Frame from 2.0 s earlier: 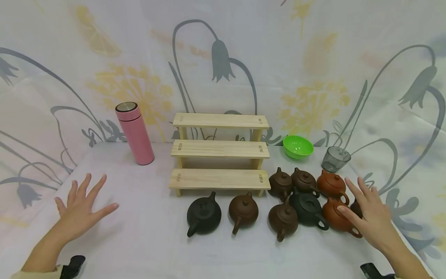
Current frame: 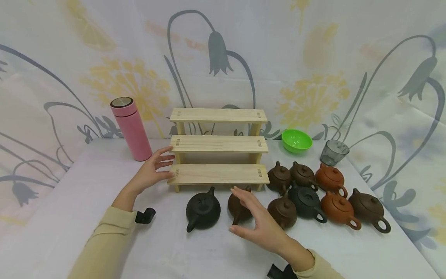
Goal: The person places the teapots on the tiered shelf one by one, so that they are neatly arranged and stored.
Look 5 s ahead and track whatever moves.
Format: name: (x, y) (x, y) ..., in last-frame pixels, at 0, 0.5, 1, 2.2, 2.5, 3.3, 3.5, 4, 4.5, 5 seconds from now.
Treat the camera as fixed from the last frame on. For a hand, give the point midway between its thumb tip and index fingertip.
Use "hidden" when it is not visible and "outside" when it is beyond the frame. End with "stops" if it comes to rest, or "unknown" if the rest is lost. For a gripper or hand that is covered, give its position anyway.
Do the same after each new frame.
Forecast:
black clay teapot: (203, 209) (203, 209) (203, 209) (204, 208) (203, 207) (195, 193) (194, 183) (193, 151) (191, 124) (191, 113)
left hand: (176, 160) (176, 161) (176, 161) (177, 174) stops
right hand: (232, 207) (210, 221) (199, 234) (201, 229) (199, 227) (202, 217) (203, 207) (203, 172) (200, 141) (198, 125)

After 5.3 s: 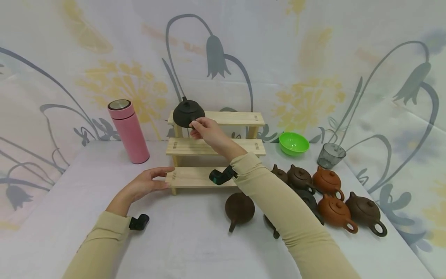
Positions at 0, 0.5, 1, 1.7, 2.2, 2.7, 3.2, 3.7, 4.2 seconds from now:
right hand: (194, 125) (193, 122) (203, 131) (218, 176) (225, 206) (234, 225) (236, 228) (231, 232) (236, 226)

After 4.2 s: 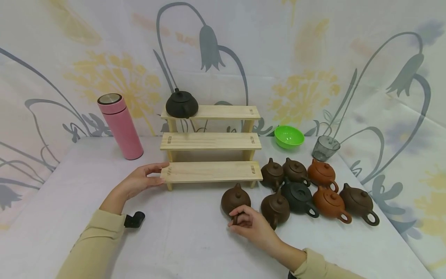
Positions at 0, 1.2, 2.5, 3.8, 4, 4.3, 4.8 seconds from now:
round brown clay teapot: (236, 201) (231, 180) (223, 115) (214, 103) stops
right hand: (232, 221) (238, 198) (232, 127) (222, 110) (227, 111) (235, 117) (246, 132)

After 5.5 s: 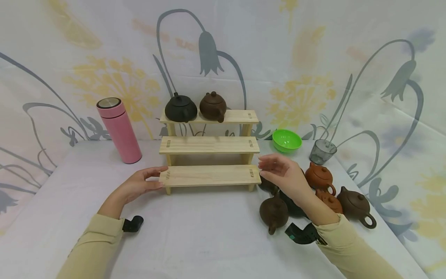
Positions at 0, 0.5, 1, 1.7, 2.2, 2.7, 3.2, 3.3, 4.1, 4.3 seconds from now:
dark brown clay teapot: (274, 212) (274, 212) (274, 212) (274, 212) (273, 210) (271, 210) (270, 198) (269, 194) (265, 149) (262, 138)
right hand: (261, 166) (270, 189) (278, 207) (279, 226) (270, 228) (271, 226) (272, 216) (273, 210) (272, 162) (269, 149)

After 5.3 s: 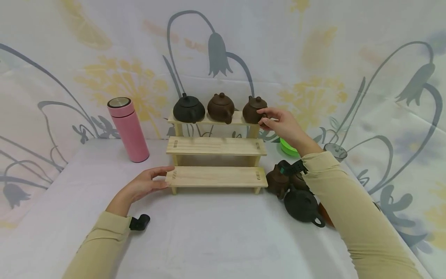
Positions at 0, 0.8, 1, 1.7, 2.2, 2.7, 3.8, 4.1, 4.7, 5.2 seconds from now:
right hand: (261, 116) (259, 113) (262, 115) (276, 133) (285, 153) (296, 173) (317, 208) (320, 214) (315, 216) (313, 217)

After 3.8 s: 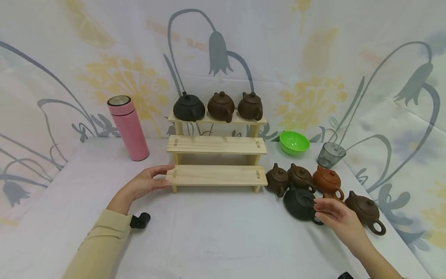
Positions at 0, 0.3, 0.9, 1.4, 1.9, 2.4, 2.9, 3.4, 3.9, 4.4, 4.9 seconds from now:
dark green clay teapot: (300, 202) (300, 202) (300, 202) (300, 204) (301, 205) (299, 195) (277, 183) (253, 175) (234, 161) (211, 151) (198, 142)
right hand: (316, 206) (319, 212) (314, 214) (312, 215) (315, 216) (315, 207) (294, 195) (270, 186) (249, 170) (224, 159) (208, 148)

